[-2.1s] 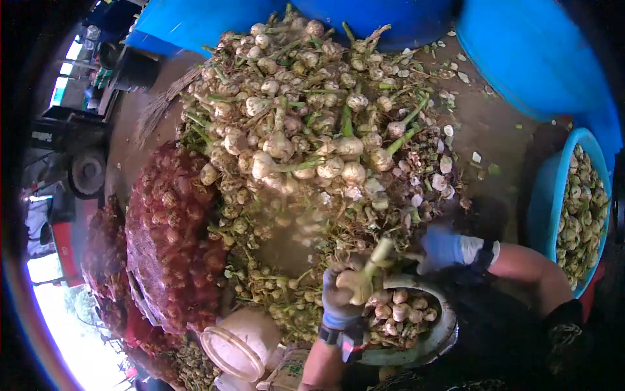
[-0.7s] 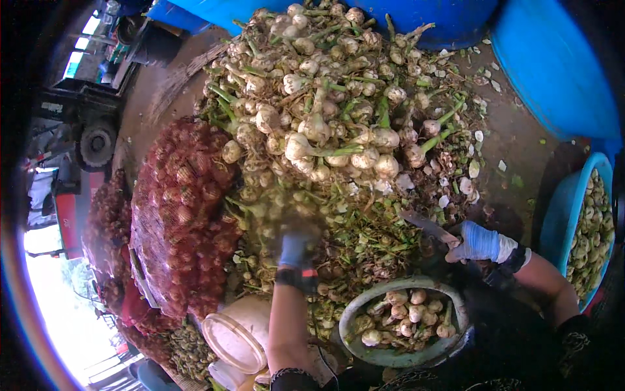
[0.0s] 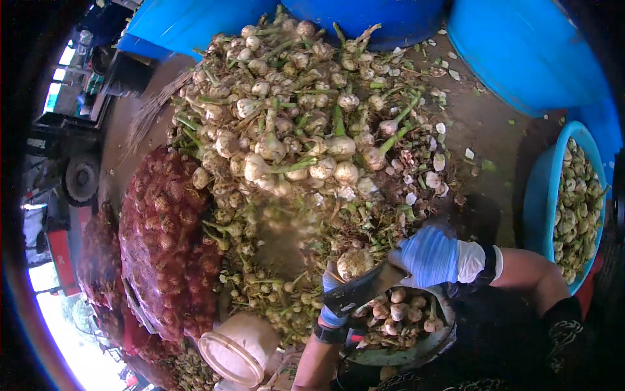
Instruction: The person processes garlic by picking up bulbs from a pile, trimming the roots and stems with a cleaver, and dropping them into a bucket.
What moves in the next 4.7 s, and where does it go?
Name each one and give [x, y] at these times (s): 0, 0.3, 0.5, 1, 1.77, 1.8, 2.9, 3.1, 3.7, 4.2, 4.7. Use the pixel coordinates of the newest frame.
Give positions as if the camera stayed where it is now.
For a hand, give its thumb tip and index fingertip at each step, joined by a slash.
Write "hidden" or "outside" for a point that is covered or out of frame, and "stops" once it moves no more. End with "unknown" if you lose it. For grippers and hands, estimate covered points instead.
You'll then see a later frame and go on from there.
metal cleaver: [359, 288] [371, 290] [378, 290] [392, 286] [392, 232] [388, 232] [394, 228] [393, 230] [356, 291] [367, 291] [378, 280]
garlic bulb with pale stem: [354, 264] [371, 268] [376, 272] [330, 248] [374, 284] [380, 299] hidden hidden hidden hidden hidden
garlic bulb with dry stem: hidden hidden hidden hidden hidden hidden [311, 260] [310, 258] [356, 265] [373, 264] [374, 265]
left hand: [323, 252]/[372, 246] [350, 264]/[380, 258] [378, 291]/[379, 259] [302, 256]/[331, 226] [358, 299]/[363, 266] [366, 307]/[371, 270] [318, 270]/[301, 257] [314, 260]/[298, 242] [324, 252]/[365, 244] [347, 255]/[380, 250] [388, 295]/[387, 272]
right hand: [402, 279]/[401, 256] [409, 282]/[406, 256] [408, 277]/[408, 257] [422, 279]/[419, 265] [415, 259]/[424, 253] [415, 257]/[425, 250] [413, 255]/[426, 253] [413, 255]/[427, 253] [400, 279]/[401, 259] [408, 283]/[409, 261] [406, 262]/[411, 250]

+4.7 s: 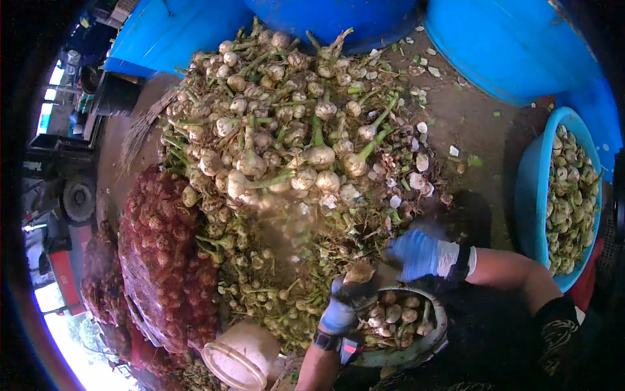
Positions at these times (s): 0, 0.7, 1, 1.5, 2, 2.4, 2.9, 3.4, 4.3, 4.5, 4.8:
metal cleaver: [363, 286] [387, 196] [373, 245] [393, 273] [395, 242] [389, 231] [396, 233] [401, 228] [395, 229] [387, 231] [360, 247]
garlic bulb with dry stem: [358, 273] [350, 279] [378, 298] [362, 308] hidden hidden hidden hidden hidden hidden hidden
large garlic bulb: hidden hidden hidden hidden hidden hidden hidden hidden [248, 257] [234, 269] [277, 256]
garlic bulb with long stem: hidden hidden hidden hidden hidden [238, 240] [246, 238] [255, 235] [275, 242] stops
left hand: [374, 301]/[371, 279] [323, 276]/[346, 253] [377, 280]/[381, 266] [363, 303]/[365, 287] [264, 225]/[258, 218] [280, 275]/[270, 271] [228, 244]/[216, 246] [244, 252]/[220, 239] [246, 257]/[237, 247] [243, 271]/[234, 256] [282, 272]/[273, 249]
right hand: [391, 268]/[395, 254] [397, 251]/[392, 241] [398, 254]/[396, 244] [412, 279]/[418, 266] [412, 260]/[419, 251] [415, 256]/[420, 244] [419, 257]/[420, 244] [425, 254]/[426, 242] [419, 256]/[421, 244] [413, 255]/[417, 244] [385, 266]/[391, 253]

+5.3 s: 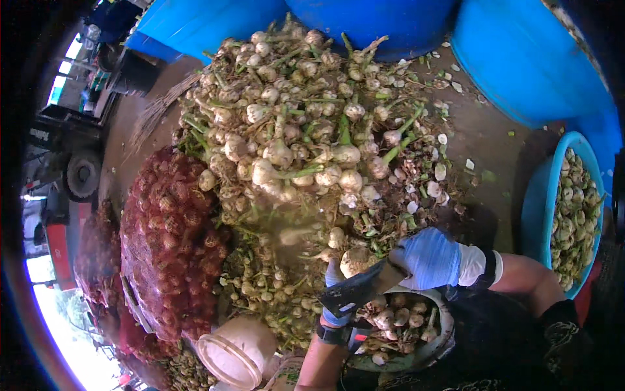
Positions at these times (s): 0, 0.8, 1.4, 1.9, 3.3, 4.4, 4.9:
metal cleaver: [359, 286] [413, 231] [392, 222] [395, 240] [383, 285] [407, 244] [426, 197]
large garlic bulb: [357, 262] [385, 283] [362, 262] [381, 322] hidden hidden hidden
garlic bulb with long stem: [290, 237] [290, 237] [290, 237] [290, 237] [384, 269] [394, 295] [396, 283]
left hand: [323, 248]/[379, 247] [401, 306]/[391, 265] [348, 259]/[356, 242] [339, 281]/[333, 267] [391, 290]/[377, 263] [380, 294]/[397, 276] [374, 270]/[391, 254]
right hand: [400, 281]/[399, 256] [436, 241]/[442, 232] [411, 252]/[413, 244] [423, 259]/[435, 253] [412, 275]/[413, 256] [434, 249]/[438, 241] [432, 244]/[438, 240]

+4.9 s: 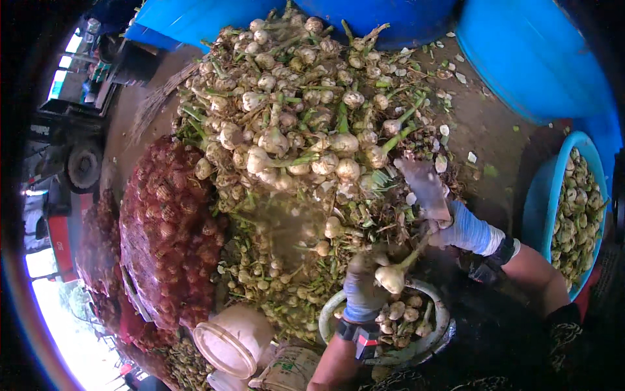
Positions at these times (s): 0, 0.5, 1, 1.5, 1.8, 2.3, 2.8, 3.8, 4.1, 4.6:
metal cleaver: [425, 189] [385, 236] [395, 231] [378, 256] [372, 272] [391, 265] [378, 267] [414, 191] [400, 206] [398, 229]
garlic bulb with green stem: [333, 227] [333, 227] [330, 225] [350, 231] [377, 248] [384, 253] [381, 251] [362, 247] [367, 262] [383, 333]
left hand: [367, 263]/[386, 247] [388, 269]/[390, 260] [345, 225]/[326, 222] [340, 232]/[346, 220] [362, 245]/[378, 240] [396, 265]/[397, 249] [389, 261]/[384, 251] [374, 252]/[364, 229] [374, 256]/[374, 246] [365, 285]/[350, 265]
right hand: [430, 238]/[436, 234] [420, 256]/[421, 244] [426, 251]/[434, 244] [415, 252]/[416, 238] [411, 270]/[411, 245] [414, 260]/[415, 247] [414, 261]/[412, 248] [409, 245]/[422, 238] [413, 244]/[419, 238] [423, 251]/[425, 241]

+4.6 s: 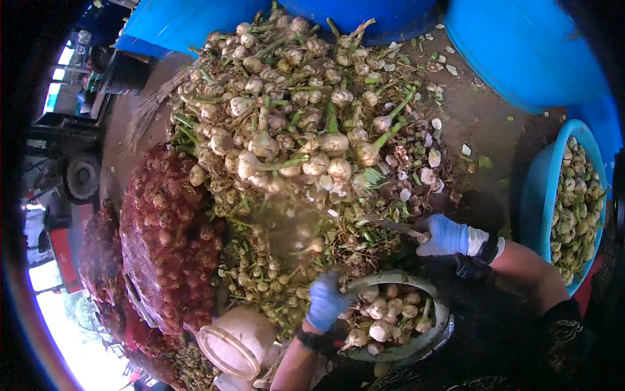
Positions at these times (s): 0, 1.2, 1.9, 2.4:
metal cleaver: [393, 227] [380, 242] [403, 204] [404, 259]
small garlic bulb: [317, 244] [380, 293] [370, 279] [366, 269]
left hand: [362, 283]/[346, 264] [400, 317]/[390, 281] [390, 271]/[393, 258] [387, 271]/[383, 263]
right hand: [418, 247]/[421, 238] [414, 249]/[416, 236] [419, 240]/[425, 231] [420, 263]/[427, 252]

